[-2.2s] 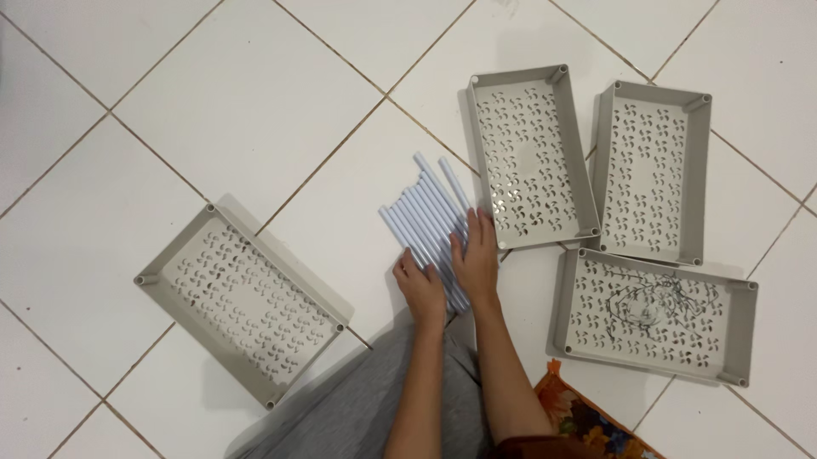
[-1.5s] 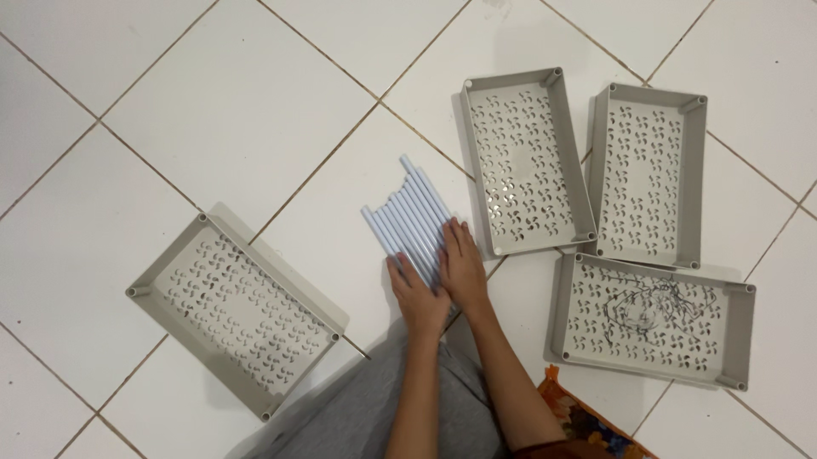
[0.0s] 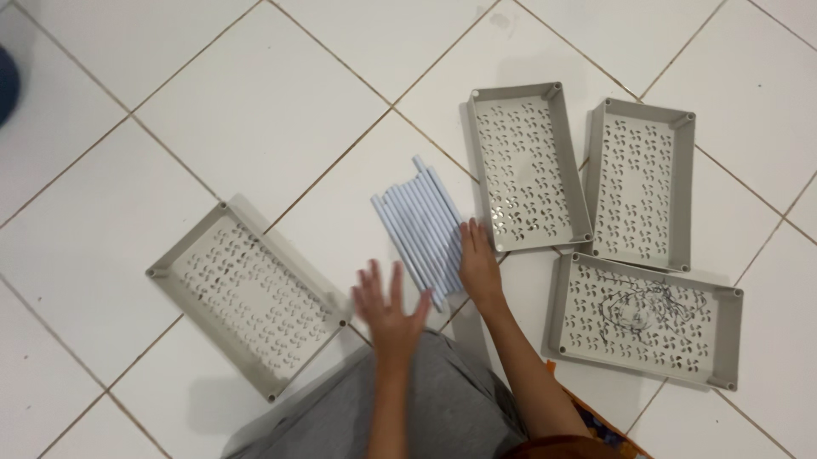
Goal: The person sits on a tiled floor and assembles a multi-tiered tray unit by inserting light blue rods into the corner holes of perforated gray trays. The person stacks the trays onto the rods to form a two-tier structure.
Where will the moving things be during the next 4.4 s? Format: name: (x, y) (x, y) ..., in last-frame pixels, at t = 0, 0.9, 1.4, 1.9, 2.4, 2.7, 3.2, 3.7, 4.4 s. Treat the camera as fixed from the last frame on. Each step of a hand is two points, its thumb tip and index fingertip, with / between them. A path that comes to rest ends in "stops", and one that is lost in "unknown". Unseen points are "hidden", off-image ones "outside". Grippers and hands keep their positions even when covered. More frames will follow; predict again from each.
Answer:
light blue rod: hidden (348, 326) (280, 390) (279, 388) (278, 401) (270, 402) (234, 433) stops
left hand: (433, 293)/(394, 266) (267, 424)/(253, 408) (284, 413)/(264, 388) (278, 408)/(267, 399) (274, 411)/(270, 401) (276, 410)/(262, 401) (379, 347)/(365, 341) (441, 277)/(437, 251) (404, 283)/(396, 265)
right hand: (472, 252)/(467, 226) (319, 345)/(317, 336) (286, 387)/(283, 376) (296, 385)/(296, 378) (297, 391)/(289, 382) (295, 399)/(277, 377) (432, 284)/(431, 272) (444, 250)/(441, 227) (431, 262)/(435, 235)

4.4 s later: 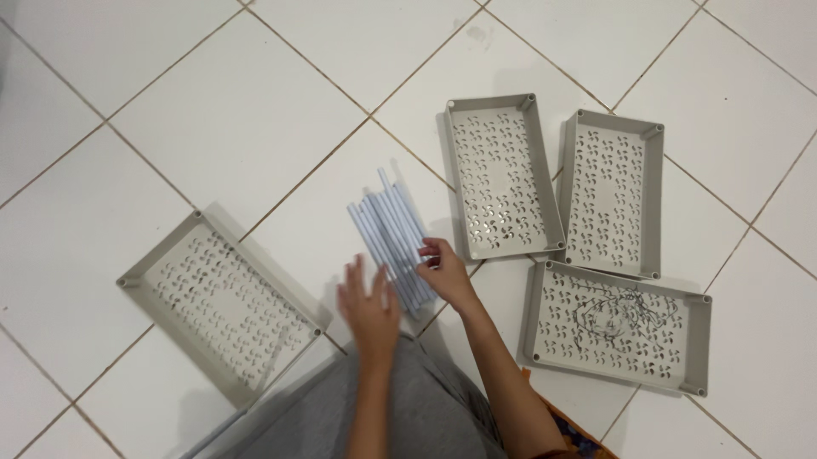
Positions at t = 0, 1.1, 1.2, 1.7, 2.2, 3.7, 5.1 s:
gray perforated tray: (221, 310) (226, 333) (225, 333) (224, 338) (235, 329) (238, 331) (238, 348)
light blue rod: (212, 435) (212, 435) (212, 435) (212, 435) (212, 435) (91, 414) (83, 386)
light blue rod: (406, 223) (323, 320) (317, 332) (328, 353) (317, 366) (212, 453) outside
light blue rod: hidden hidden hidden hidden hidden (341, 272) (354, 299)
left hand: (391, 286)/(384, 269) (324, 363)/(315, 348) (328, 358)/(317, 345) (326, 362)/(313, 354) (403, 340)/(389, 330) (285, 366)/(282, 343) (349, 323)/(339, 309)
right hand: (418, 266)/(423, 239) (327, 339)/(324, 327) (326, 346)/(324, 335) (335, 358)/(327, 339) (440, 272)/(439, 260) (354, 314)/(355, 291) (345, 311)/(346, 300)

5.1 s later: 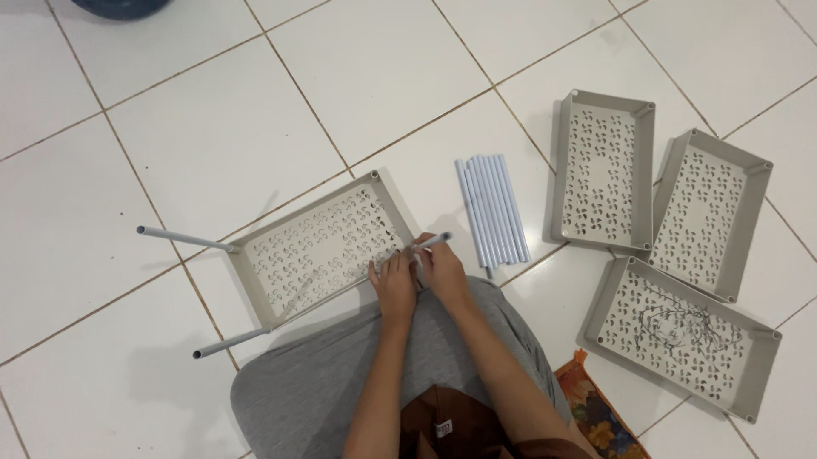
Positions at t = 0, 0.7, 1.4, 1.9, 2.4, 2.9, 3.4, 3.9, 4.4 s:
gray perforated tray: (325, 250) (332, 252) (304, 243) (291, 232) (325, 225) (314, 229) (313, 233) (319, 232) (325, 230)
light blue rod: (185, 238) (185, 238) (158, 232) (154, 174) (286, 102) (275, 115) stops
light blue rod: (232, 342) (232, 342) (220, 331) (144, 288) (199, 166) (188, 183) stops
light blue rod: (430, 242) (423, 245) (385, 254) (360, 269) (326, 322) (322, 336) stops
light blue rod: hidden hidden (514, 194) (466, 180) (468, 246) (414, 260) (399, 242) (453, 234) (444, 226)
left hand: (413, 265)/(407, 250) (416, 267)/(413, 257) (432, 230)/(396, 210) (398, 250)/(377, 227) (395, 280)/(387, 266) (401, 274)/(396, 259) (394, 276)/(389, 267) (398, 271)/(391, 257) (408, 288)/(404, 275)
right hand: (420, 250)/(424, 241) (470, 239)/(470, 226) (513, 240)/(518, 227) (453, 227)/(459, 211) (423, 247)/(430, 239) (404, 265)/(404, 255) (404, 257)/(404, 248) (412, 251)/(414, 244) (415, 266)/(413, 257)

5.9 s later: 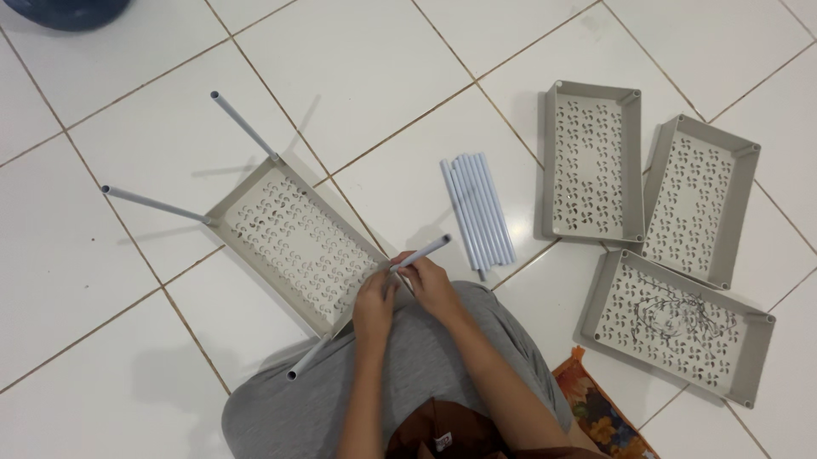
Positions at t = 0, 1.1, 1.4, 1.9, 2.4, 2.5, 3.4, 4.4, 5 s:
gray perforated tray: (301, 246) (289, 392) stops
gray perforated tray with black scribbles: (679, 328) (679, 328) (679, 328) (650, 327) (674, 348) (693, 349) (314, 366) (199, 269) (180, 252)
light blue rod: (420, 252) (396, 271) (396, 271) (396, 271) (396, 271) (396, 271) hidden hidden hidden
left hand: (393, 283)/(385, 269) (455, 303)/(433, 276) (540, 336)/(528, 310) (559, 328)/(541, 322) (557, 328)/(548, 317) (554, 327)/(545, 308) (141, 410)/(143, 351) (226, 365)/(217, 329) (228, 354)/(211, 323)
right hand: (401, 270)/(397, 261) (506, 296)/(506, 284) (619, 365)/(625, 359) (597, 355)/(608, 372) (624, 373)/(641, 393) (635, 380)/(659, 399) (454, 426)/(444, 342) (336, 275)/(339, 228) (330, 267)/(330, 223)

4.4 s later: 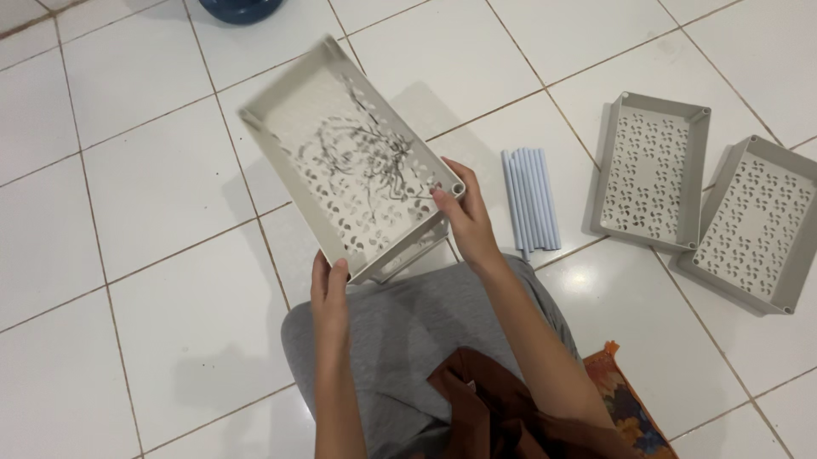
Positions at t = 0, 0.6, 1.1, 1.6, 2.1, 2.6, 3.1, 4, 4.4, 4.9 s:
gray perforated tray: (406, 252) (406, 252) (406, 252) (406, 252) (406, 252) (406, 252) (406, 252) (392, 226) (387, 217) (385, 252)
gray perforated tray with black scribbles: (352, 159) (338, 148) (337, 149) (342, 157) (343, 159) (351, 156) (353, 164) (341, 163) (329, 160) (365, 186)
left hand: (340, 262)/(331, 244) (339, 259)/(325, 240) (338, 263)/(323, 247) (348, 279)/(321, 256) (346, 277)/(319, 257) (344, 280)/(323, 255) (345, 277)/(324, 253) (295, 278)/(284, 280) (334, 276)/(289, 262) (269, 260)/(241, 251)
right hand: (438, 193)/(441, 163) (429, 195)/(432, 163) (427, 196)/(429, 164) (450, 196)/(439, 180) (448, 198)/(434, 197) (455, 209)/(445, 201) (455, 212)/(447, 204) (408, 278)/(401, 263) (422, 233)/(413, 222) (475, 215)/(489, 195)

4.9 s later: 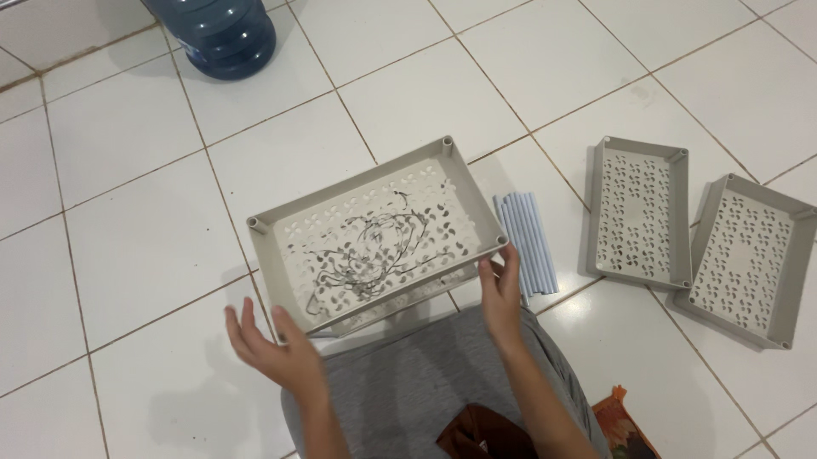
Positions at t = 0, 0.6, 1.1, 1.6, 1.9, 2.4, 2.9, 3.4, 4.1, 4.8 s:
gray perforated tray: (396, 301) (337, 316) (373, 313) (410, 310) (402, 328) stops
gray perforated tray with black scribbles: (377, 240) (318, 255) (315, 258) (338, 224) (337, 238) (335, 248) (345, 242) (337, 229) (361, 236) (358, 237)
left hand: (280, 314)/(251, 306) (415, 316)/(411, 296) (414, 319)/(414, 300) (320, 341)/(305, 330) (430, 327)/(409, 317) (433, 314)/(426, 290) (425, 314)/(405, 301) (289, 329)/(307, 320) (361, 346)/(357, 310) (441, 345)/(446, 346)
right hand: (483, 260)/(496, 239) (429, 306)/(421, 290) (438, 305)/(423, 289) (473, 267)/(452, 259) (445, 275)/(434, 278) (439, 294)/(420, 282) (439, 291)/(427, 274) (362, 347)/(364, 328) (384, 345)/(381, 317) (464, 278)/(464, 269)

